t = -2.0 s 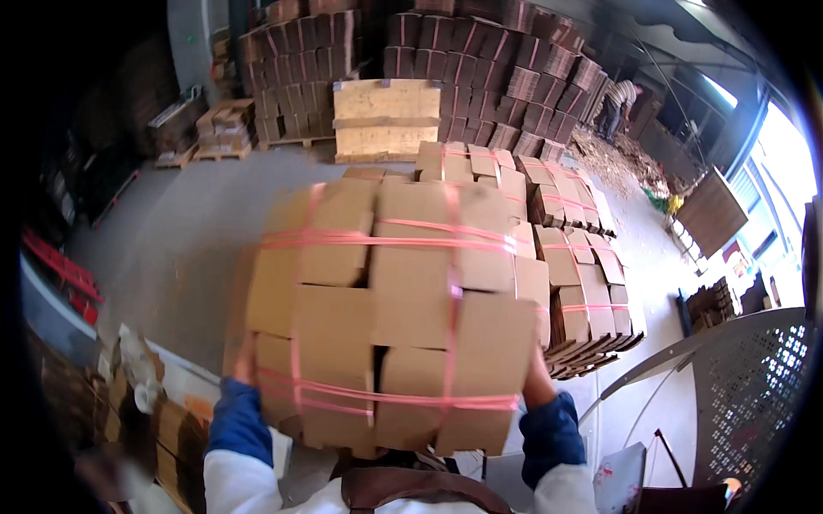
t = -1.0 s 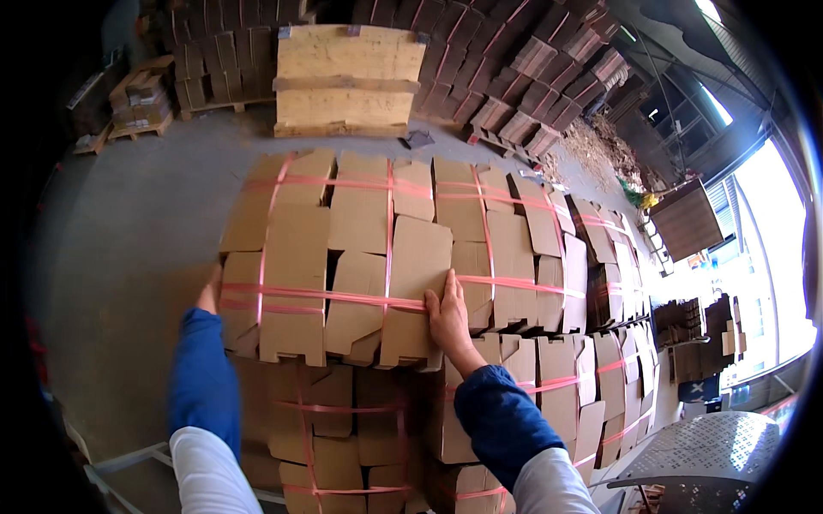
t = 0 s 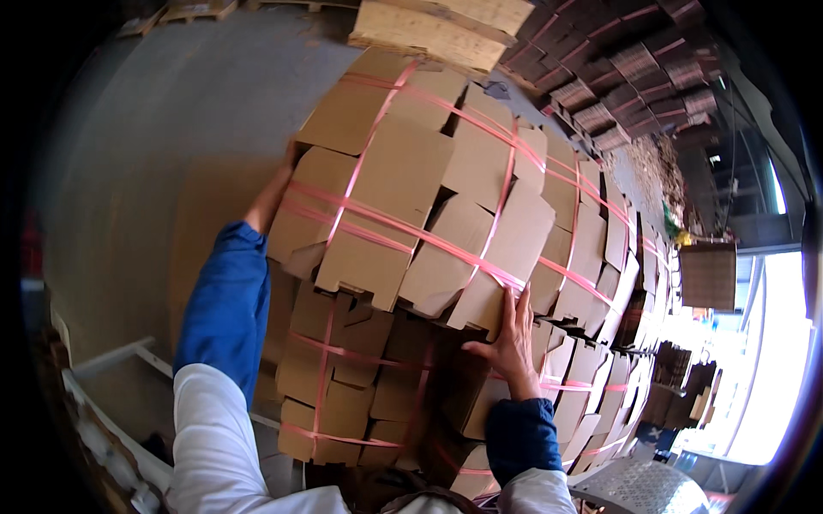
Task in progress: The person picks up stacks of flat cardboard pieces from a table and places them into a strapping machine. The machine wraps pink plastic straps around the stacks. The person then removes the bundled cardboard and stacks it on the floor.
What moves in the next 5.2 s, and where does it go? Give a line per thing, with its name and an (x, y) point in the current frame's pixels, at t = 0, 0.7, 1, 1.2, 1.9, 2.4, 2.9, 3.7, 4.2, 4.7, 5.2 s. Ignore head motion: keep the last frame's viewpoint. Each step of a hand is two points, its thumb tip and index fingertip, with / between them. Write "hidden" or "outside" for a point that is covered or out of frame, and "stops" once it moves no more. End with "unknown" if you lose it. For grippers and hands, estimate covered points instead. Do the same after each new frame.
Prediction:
left hand: (284, 146)/(298, 153) (258, 255)/(269, 248) (268, 390)/(266, 375) (299, 431)/(294, 416) (326, 379)/(326, 357) (372, 382)/(362, 357) (392, 513)/(388, 496) outside outside outside outside
right hand: (471, 334)/(512, 285) (501, 315)/(530, 272) (490, 330)/(525, 288) (406, 440)/(398, 425) (489, 498)/(497, 487) (510, 490)/(512, 479) (475, 496)/(473, 489) (198, 513)/(194, 500) outside outside outside

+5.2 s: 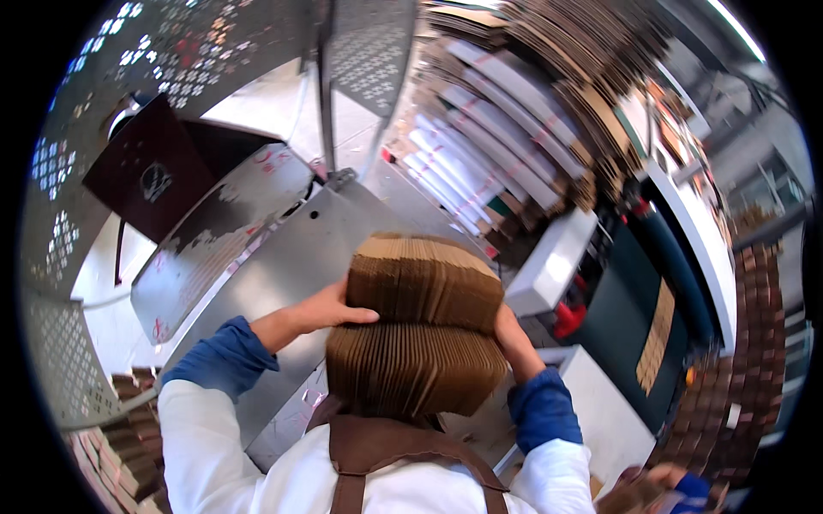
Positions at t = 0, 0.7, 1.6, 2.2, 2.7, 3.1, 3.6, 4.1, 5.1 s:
stack of flat brown cardboard pieces: (418, 321) (329, 248) (310, 196) (290, 176) (285, 176) (283, 178) (286, 175) stops
left hand: (376, 318)/(377, 273) (312, 269)/(306, 273) (328, 248)/(294, 252) (298, 230)/(266, 224) (301, 231)/(272, 229) (305, 229)/(275, 225) (302, 225)/(273, 220) stops
right hand: (488, 292)/(474, 287) (361, 229)/(372, 248) (366, 226)/(372, 222) (342, 208)/(347, 199) stops

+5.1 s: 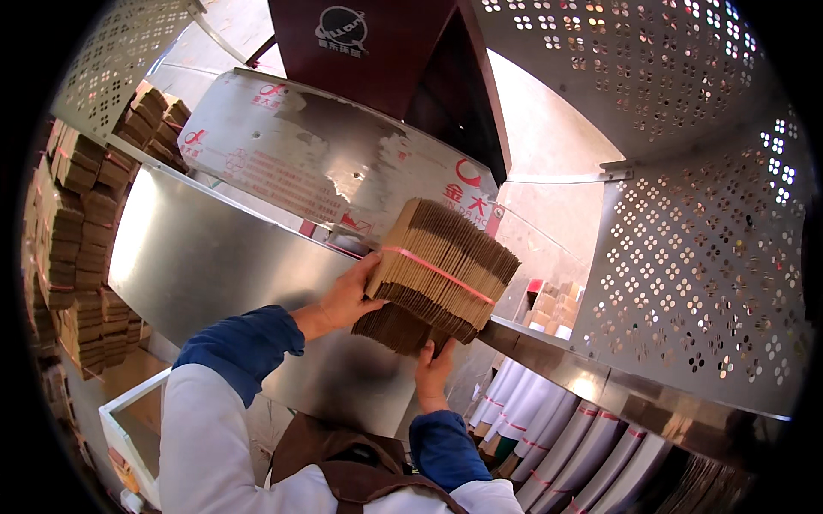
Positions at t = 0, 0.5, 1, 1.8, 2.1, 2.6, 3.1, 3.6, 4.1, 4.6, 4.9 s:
stack of flat brown cardboard pieces: (437, 278) (292, 324) (136, 333) stops
stack of flat brown cardboard pieces: hidden hidden outside outside outside outside outside (292, 505) (356, 425) (339, 424) (346, 425)
left hand: (384, 302)/(379, 255) (288, 358)/(255, 326) (191, 462)/(177, 460) outside outside outside outside (206, 472)/(224, 441) (285, 366)/(309, 375) (293, 395)/(299, 378) (303, 405)/(303, 374)
right hand: (430, 342)/(444, 333) (359, 356)/(379, 333) (194, 305)/(194, 279) unknown

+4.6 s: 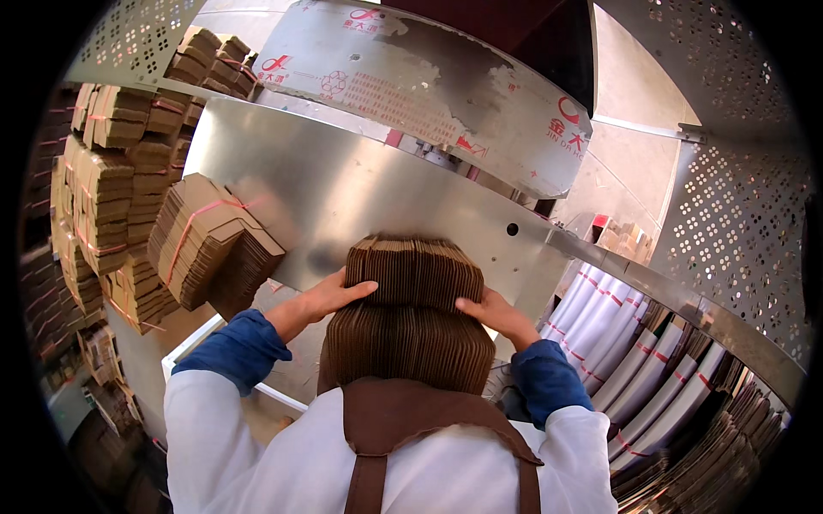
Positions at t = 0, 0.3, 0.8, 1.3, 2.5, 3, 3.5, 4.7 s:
stack of flat brown cardboard pieces: (411, 312) (418, 313) (509, 263) (517, 264) (522, 246) (540, 215) (544, 207) (544, 202)
left hand: (375, 285)/(377, 272) (384, 293)/(382, 269) (472, 293)/(457, 231) (477, 290)/(465, 236) (488, 277)/(467, 219) (489, 235)/(481, 185) (497, 236)/(487, 188) (506, 228)/(504, 181)
right hand: (458, 301)/(459, 282) (459, 297)/(462, 284) (522, 302)/(549, 254) (555, 319)/(588, 260) (513, 292)/(523, 295) (521, 267)/(540, 264) (523, 268)/(545, 259) (526, 263)/(549, 254)

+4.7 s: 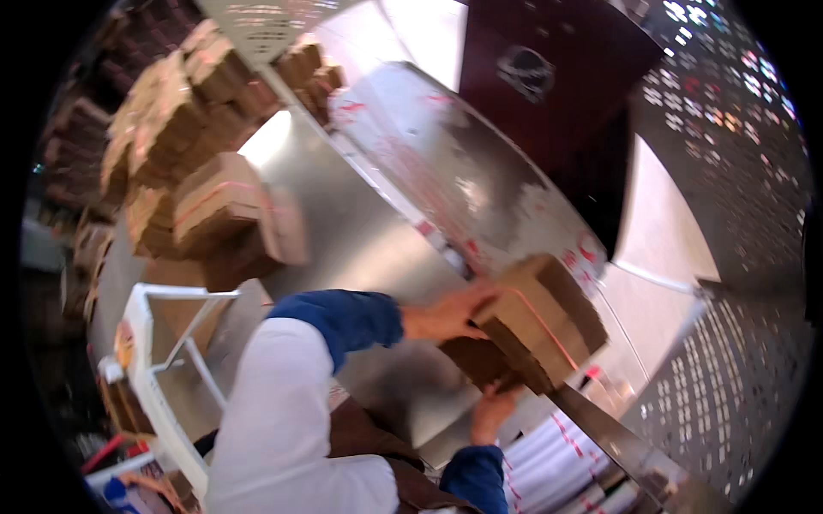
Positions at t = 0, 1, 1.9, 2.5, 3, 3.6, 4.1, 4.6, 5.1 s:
stack of flat brown cardboard pieces: (225, 218) (225, 218) (225, 218) (225, 218) (243, 206) (332, 334) (379, 329) (384, 339) (430, 266)
stack of flat brown cardboard pieces: (530, 325) (522, 330) (482, 365) (482, 368) (482, 368) (482, 368) (482, 368) (489, 368) (523, 316)
left hand: (481, 337)/(496, 291) (469, 333)/(485, 286) (439, 372)/(471, 394) (184, 160)/(193, 153) (211, 179)/(235, 180) (286, 307)/(289, 274) (324, 300)/(320, 267) (329, 303)/(334, 277) (376, 234)/(380, 215)
right hand: (492, 381)/(520, 381) (479, 382)/(511, 384) (418, 343)/(424, 337) (291, 323)/(318, 300) (289, 287)/(302, 278) (382, 379)/(374, 371) (408, 368)/(397, 363) (493, 432)/(499, 424) (520, 384)/(516, 380)

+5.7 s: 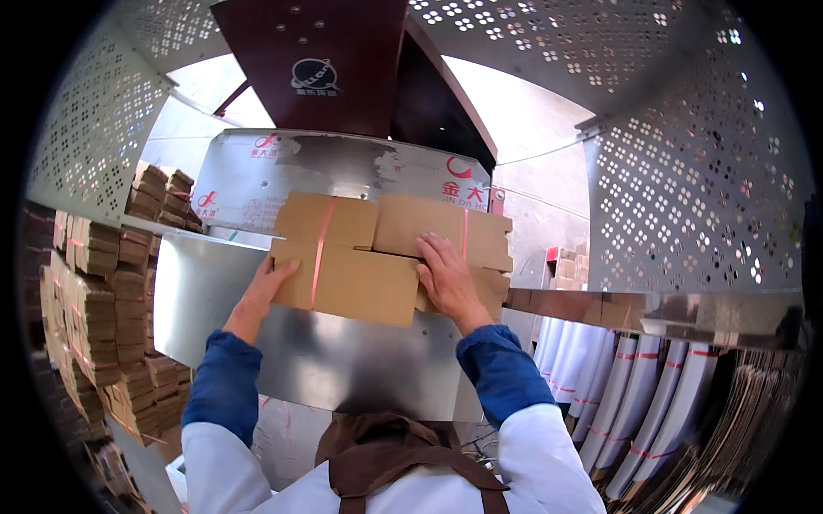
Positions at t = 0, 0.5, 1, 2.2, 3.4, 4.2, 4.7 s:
stack of flat brown cardboard pieces: (343, 260) (324, 259) (326, 253) (327, 252) (215, 327) (164, 379) hidden
stack of flat brown cardboard pieces: (446, 253) (446, 245) (447, 244) (449, 251) (322, 263) (206, 327) hidden
left hand: (296, 260)/(290, 248) (291, 240)/(301, 242) (300, 243)/(305, 249) (300, 245)/(306, 253) (201, 326)/(206, 309) outside outside
right hand: (421, 263)/(422, 238) (408, 299)/(401, 272) (411, 300)/(402, 270) (408, 303)/(404, 273) (358, 238)/(394, 208) (156, 337)/(143, 315) outside

